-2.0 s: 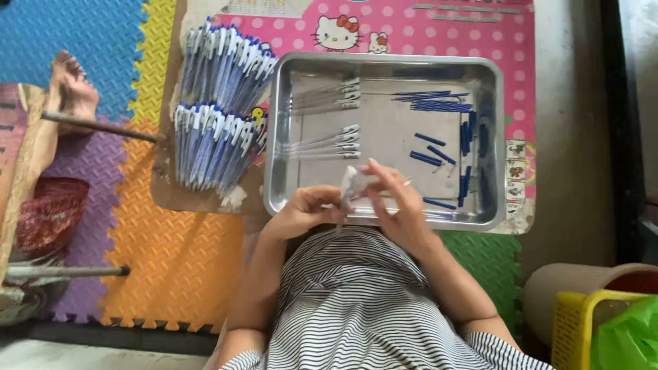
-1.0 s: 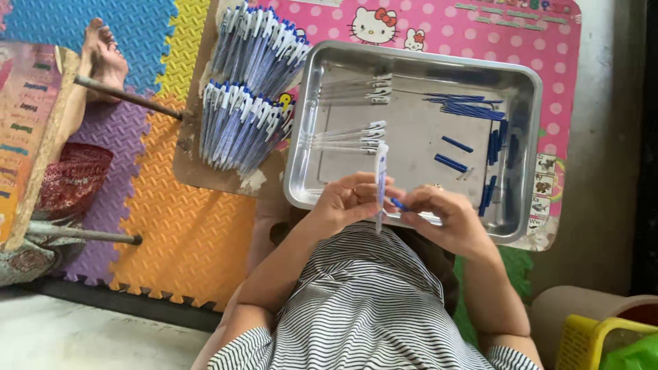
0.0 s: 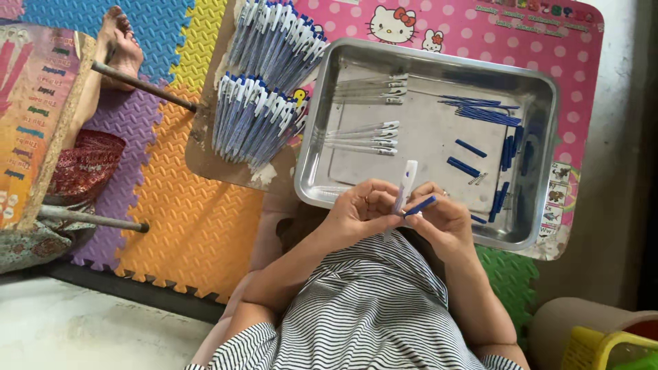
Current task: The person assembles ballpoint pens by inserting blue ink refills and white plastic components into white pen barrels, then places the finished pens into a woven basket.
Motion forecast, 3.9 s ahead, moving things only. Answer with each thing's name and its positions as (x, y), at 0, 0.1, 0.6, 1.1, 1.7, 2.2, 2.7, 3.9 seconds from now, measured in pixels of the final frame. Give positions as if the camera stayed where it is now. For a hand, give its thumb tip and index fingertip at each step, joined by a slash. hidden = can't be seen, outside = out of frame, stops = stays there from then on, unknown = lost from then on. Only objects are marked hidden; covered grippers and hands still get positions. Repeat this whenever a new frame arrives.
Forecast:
clear pen barrel with white clip: (403, 193) (405, 192) (404, 204) (393, 212) (401, 215) (408, 212) (407, 205) (400, 218)
short blue plastic pen insert: (419, 206) (417, 206) (421, 215) (444, 189) (431, 200) (434, 196) hidden hidden
left hand: (399, 222)/(403, 190) (400, 226)/(404, 193) (389, 232)/(402, 204) (368, 228)/(388, 211) (372, 239)/(388, 213) (379, 239)/(396, 215) (388, 234)/(400, 207) (377, 226)/(381, 214)
right hand: (405, 218)/(402, 206) (403, 220)/(400, 208) (420, 217)/(416, 206) (451, 190)/(456, 177) (443, 193)/(427, 191) (434, 202)/(425, 173) (429, 213)/(428, 174) (433, 210)/(400, 215)

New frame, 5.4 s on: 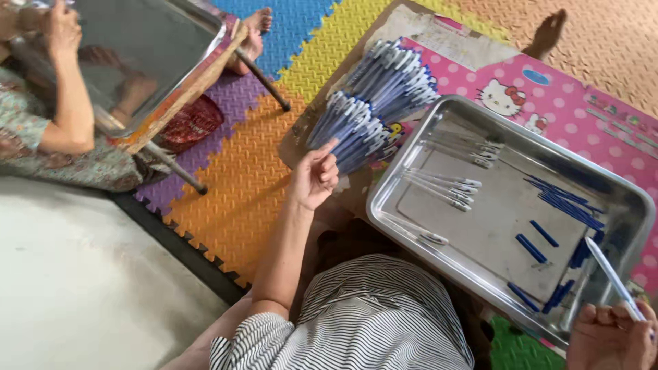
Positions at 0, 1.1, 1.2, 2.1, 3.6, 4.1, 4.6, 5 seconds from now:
clear pen barrel with white clip: (615, 280) (651, 294) (642, 289) outside hidden hidden hidden hidden
round woven basket: hidden hidden hidden hidden hidden (114, 36) (114, 36) (229, 140)
left hand: (324, 152)/(336, 141) (427, 244)/(436, 239) (430, 239)/(437, 237) (431, 188)/(434, 179) (211, 112)/(213, 105) (129, 104)/(159, 98) (208, 125)/(161, 102) (182, 98)/(173, 115)
right hand: (641, 321)/(636, 304) outside outside outside unknown

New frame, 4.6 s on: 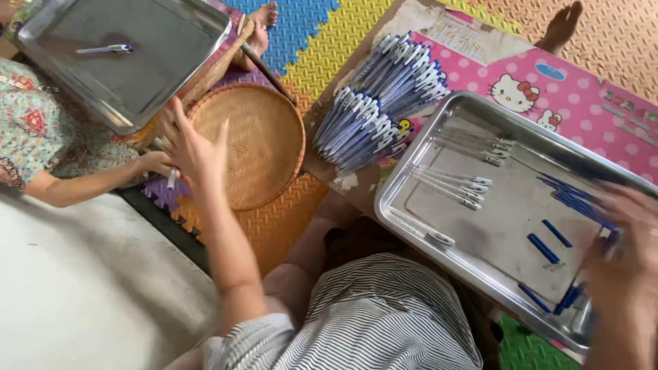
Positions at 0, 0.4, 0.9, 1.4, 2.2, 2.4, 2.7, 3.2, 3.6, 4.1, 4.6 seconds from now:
round woven basket: (243, 147) (244, 137) (250, 90) (275, 113) (312, 150) (306, 157) (274, 154) (242, 159) (244, 157) (256, 162) (301, 172)
bunch of blue and white pens: (347, 125) (347, 125) (347, 125) (365, 124) (314, 147) (302, 159) (273, 163) (242, 169) (247, 166) (253, 169) (290, 174)
bunch of blue and white pens: (372, 142) (372, 142) (372, 142) (372, 142) (372, 142) (372, 142) (372, 142) (354, 135) (356, 135) (336, 143) (308, 175)
left hand: (225, 123)/(179, 99) (198, 95)/(190, 112) (200, 38)/(187, 51) (234, 62)/(230, 69) (269, 115)/(267, 122) (264, 125)/(263, 131) (232, 123)/(235, 127) (193, 136)/(194, 134) (195, 131)/(197, 131) (216, 128)/(215, 128) (261, 127)/(263, 129)
right hand: (539, 213)/(555, 191) (367, 181)/(337, 148) (342, 169)/(316, 139) (347, 157)/(335, 149) (284, 179)/(284, 182) (292, 203)/(268, 176) (382, 134)/(345, 112) (371, 161)/(321, 126) (350, 141)/(333, 126) (321, 155)/(316, 150) (309, 203)/(270, 166)

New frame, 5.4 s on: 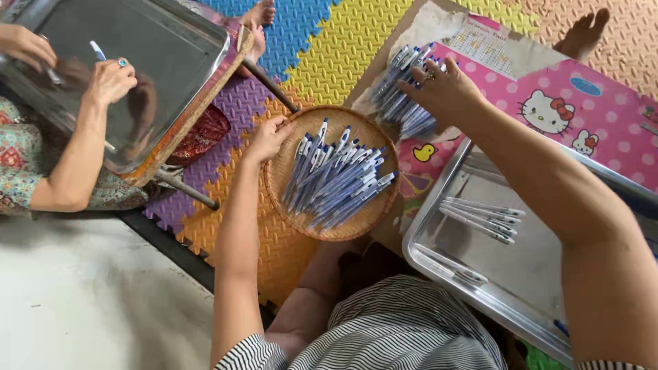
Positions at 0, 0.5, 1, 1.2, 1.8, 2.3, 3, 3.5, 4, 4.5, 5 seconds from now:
round woven basket: (330, 174) (333, 170) (339, 172) (341, 172) (344, 167) (347, 172) stops
bunch of blue and white pens: (430, 106) (429, 110) (416, 119) (372, 157) (353, 176) (368, 186) stops
bunch of blue and white pens: (399, 80) (399, 80) (399, 80) (399, 80) (399, 80) (399, 80) (424, 79) (445, 84) (454, 92) (452, 96) (321, 163)
left hand: (297, 123)/(293, 121) (299, 120)/(298, 126) (299, 128)/(301, 131) (304, 122)/(304, 125) (312, 169)/(326, 130) (350, 190)/(341, 142) (415, 82)/(397, 56) (435, 125)/(417, 76) (453, 122)/(439, 87) (439, 107)/(441, 93) (333, 174)/(316, 145)
right hand: (435, 138)/(396, 82) (442, 130)/(419, 100) (419, 131)/(406, 112) (361, 169)/(348, 165) (350, 215)/(323, 162) (380, 210)/(381, 214) (453, 124)/(419, 73) (453, 124)/(431, 72) (460, 117)/(446, 85) (455, 114)/(452, 86) (333, 147)/(333, 141)

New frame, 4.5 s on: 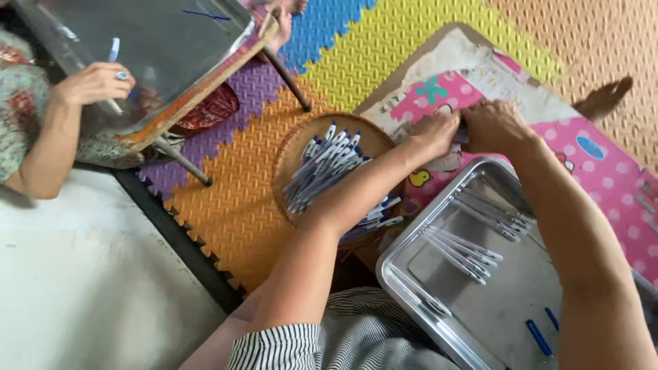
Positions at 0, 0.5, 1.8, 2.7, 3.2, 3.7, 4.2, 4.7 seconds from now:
round woven basket: (339, 180) (339, 180) (290, 167) (179, 75) hidden hidden hidden hidden
bunch of blue and white pens: (359, 201) (359, 201) (301, 182) (183, 88) hidden hidden hidden hidden
bunch of blue and white pens: (460, 132) (297, 193) (272, 180) (191, 74) hidden hidden hidden hidden
left hand: (446, 138)/(451, 125) (325, 184)/(315, 152) (235, 149)/(239, 146) (112, 86)/(121, 62) unknown
right hand: (460, 149)/(464, 120) (333, 156)/(333, 151) (353, 148)/(349, 150) (338, 82)/(320, 81) outside outside outside (549, 359)/(558, 353)

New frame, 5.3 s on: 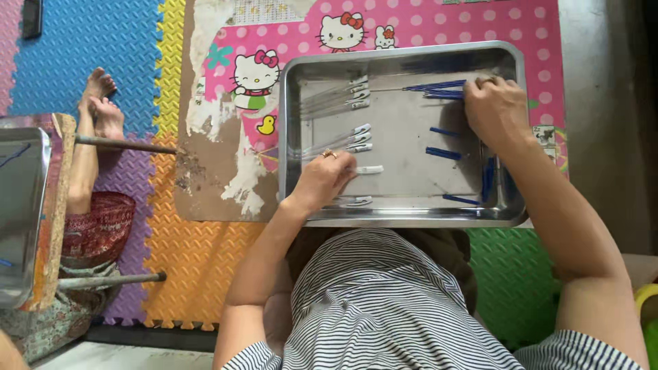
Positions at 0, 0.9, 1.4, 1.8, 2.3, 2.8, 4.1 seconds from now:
clear pen barrel with white clip: (358, 171) (371, 200) (381, 203) (443, 186) (349, 208) (332, 231) (362, 195)
thin blue ink refill: (461, 95) (463, 205) (448, 201) (535, 197) (503, 215) (442, 221) (442, 173)
small metal spring: hidden hidden (452, 168) (445, 171) (399, 211) (374, 221) (413, 180)
left hand: (353, 175)/(354, 165) (362, 207)/(368, 197) (373, 208)/(382, 198) (434, 190)/(438, 181) (394, 212)/(394, 206) (372, 226)/(370, 220) (362, 210)/(369, 178)
right hand: (473, 98)/(469, 94) (473, 203)/(480, 199) (471, 199)/(462, 199) (567, 200)/(556, 191) (529, 218)/(518, 210) (470, 220)/(461, 215) (460, 177)/(451, 167)

